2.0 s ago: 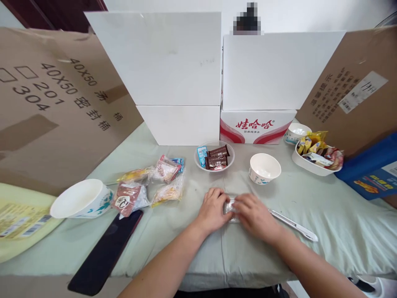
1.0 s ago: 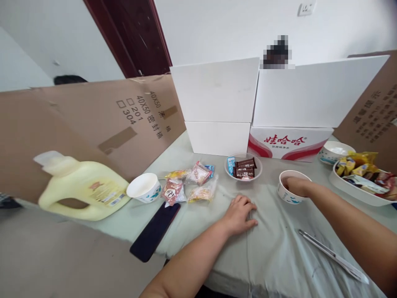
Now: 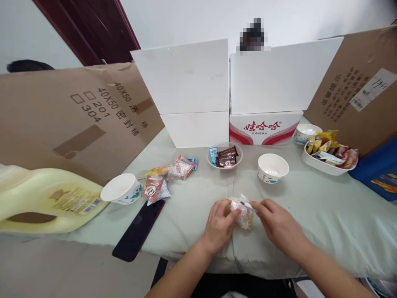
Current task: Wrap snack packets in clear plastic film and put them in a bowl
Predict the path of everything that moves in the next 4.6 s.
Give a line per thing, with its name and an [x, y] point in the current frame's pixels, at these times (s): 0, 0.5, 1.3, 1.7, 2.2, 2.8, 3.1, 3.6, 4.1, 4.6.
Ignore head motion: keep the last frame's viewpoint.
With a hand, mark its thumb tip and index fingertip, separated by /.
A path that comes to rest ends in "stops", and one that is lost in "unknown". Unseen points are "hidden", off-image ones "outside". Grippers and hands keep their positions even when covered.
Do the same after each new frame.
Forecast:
white utility knife: [264, 213] [290, 214] [305, 220] stops
yellow snack packet: [243, 215] [242, 213] [244, 219] [241, 214] [242, 221] [246, 220] [232, 192] [226, 175] [222, 163] [221, 165]
clear plastic film: [241, 209] [241, 210] [240, 218] [241, 217] [238, 222] [244, 238] [233, 237] [233, 230] stops
left hand: [234, 218]/[241, 211] [232, 214]/[236, 206] [194, 208]/[190, 204] [225, 210]/[229, 201] [210, 245]/[220, 247] [238, 228]/[246, 213] [226, 197]/[230, 185] [224, 166]/[224, 163] [233, 158]/[230, 150] [227, 165]/[233, 155]
right hand: [262, 213]/[251, 205] [294, 217]/[285, 208] [287, 223]/[282, 212] [252, 219]/[250, 206] [272, 248]/[267, 243] [264, 230]/[259, 216] [267, 237]/[264, 221] [266, 236]/[264, 223] stops

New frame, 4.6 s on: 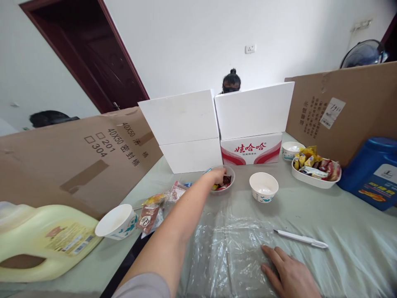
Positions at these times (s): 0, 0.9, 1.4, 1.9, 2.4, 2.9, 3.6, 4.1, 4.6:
clear plastic film: [231, 258] [231, 258] [245, 258] [231, 265] [247, 266] [240, 248] [230, 256] [221, 263] [241, 260]
brown snack packet: [226, 178] [221, 168] [221, 173] [220, 178] [220, 178] [216, 175] [219, 177] stops
left hand: [221, 186]/[226, 177] [220, 174]/[220, 168] [227, 177]/[228, 169] [205, 242]/[209, 239] [218, 248]/[223, 246] [217, 253]/[224, 242] [213, 250]/[219, 231] [198, 221]/[201, 211] [226, 252]/[226, 229]
right hand: [266, 263]/[262, 249] [266, 263]/[262, 250] [266, 263]/[263, 250] [268, 267]/[265, 259] [237, 209]/[233, 202] [217, 183]/[218, 179] [238, 246]/[237, 222] [251, 274]/[248, 258] [248, 232]/[249, 217]

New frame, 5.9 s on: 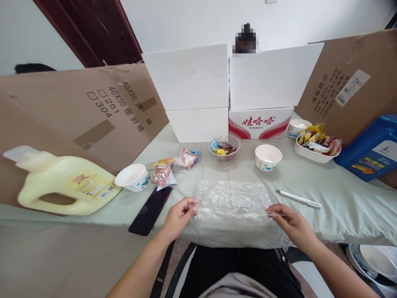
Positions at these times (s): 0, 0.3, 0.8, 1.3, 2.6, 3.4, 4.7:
clear plastic film: [233, 207] [232, 197] [231, 197] [236, 198] [238, 209] [234, 201] [251, 211]
left hand: [196, 207]/[197, 204] [200, 190]/[197, 181] [202, 189]/[199, 184] [241, 213]/[241, 191] [210, 233]/[219, 215] [203, 196]/[204, 191] [244, 225]/[251, 218]
right hand: [270, 213]/[267, 214] [262, 192]/[262, 186] [261, 194]/[262, 185] [266, 192]/[269, 181] [274, 220]/[265, 215] [266, 197]/[265, 197] [284, 244]/[269, 238]

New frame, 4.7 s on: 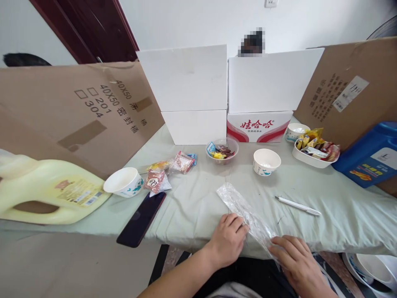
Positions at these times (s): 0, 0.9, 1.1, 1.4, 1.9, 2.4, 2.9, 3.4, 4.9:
clear plastic film: [249, 219] [235, 209] [234, 208] [238, 215] [238, 206] [239, 208] [235, 206] [238, 204] hidden
left hand: [242, 235]/[249, 228] [238, 240]/[241, 221] [238, 236]/[242, 222] [232, 206]/[234, 206] [231, 205]/[238, 204] [235, 212]/[242, 199] [228, 206]/[235, 197] [235, 209]/[235, 198] [214, 191]/[216, 188]
right hand: [283, 256]/[268, 249] [231, 190]/[227, 192] [229, 191]/[227, 193] [229, 193]/[228, 194] [243, 229]/[237, 218] [242, 221]/[240, 222] [234, 197]/[237, 199] [242, 193]/[239, 193] unknown

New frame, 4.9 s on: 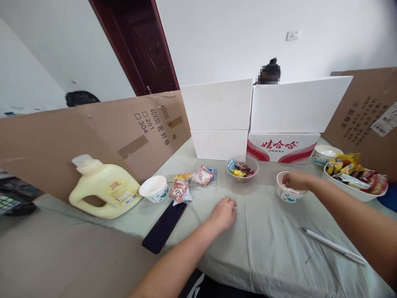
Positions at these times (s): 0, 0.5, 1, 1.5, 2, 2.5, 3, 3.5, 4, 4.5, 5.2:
white utility knife: [334, 246] [319, 238] [322, 242] [273, 235] [324, 249] [323, 244] stops
red snack packet: [203, 175] [207, 176] [255, 220] [257, 238] [259, 236] [259, 235] [257, 236] [259, 242] [265, 249] [265, 260] [227, 172]
clear plastic film: [199, 177] [205, 178] [253, 218] [256, 230] [258, 231] [262, 233] [261, 234] [254, 232] [267, 254] [268, 263] [250, 248]
left hand: [232, 209]/[234, 207] [209, 183]/[214, 174] [246, 222]/[249, 217] [254, 259]/[264, 246] [244, 240]/[248, 224] [232, 229]/[231, 230] [243, 233]/[248, 223] [226, 245]/[232, 247] [264, 244]/[266, 231] [268, 276]/[267, 245] [235, 170]/[225, 161]

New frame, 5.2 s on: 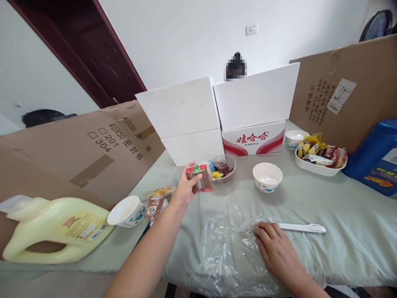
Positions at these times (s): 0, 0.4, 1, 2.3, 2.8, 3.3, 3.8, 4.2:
red snack packet: [199, 178] [220, 153] [228, 164] stops
clear plastic film: [234, 251] [235, 245] [235, 245] [243, 260] [234, 249] [227, 229] [227, 226] [228, 223]
left hand: [205, 174]/[196, 166] [229, 147]/[219, 146] [233, 162]/[227, 165] [212, 290]/[225, 289] [198, 269]/[205, 269] [192, 218]/[192, 217] [195, 213]/[197, 211] [198, 209]/[197, 210]
right hand: [259, 238]/[253, 233] [259, 238]/[253, 232] [259, 238]/[254, 233] [277, 240]/[271, 240] outside/[274, 283] [264, 225]/[263, 220] [261, 220]/[259, 213] [260, 221]/[259, 213]

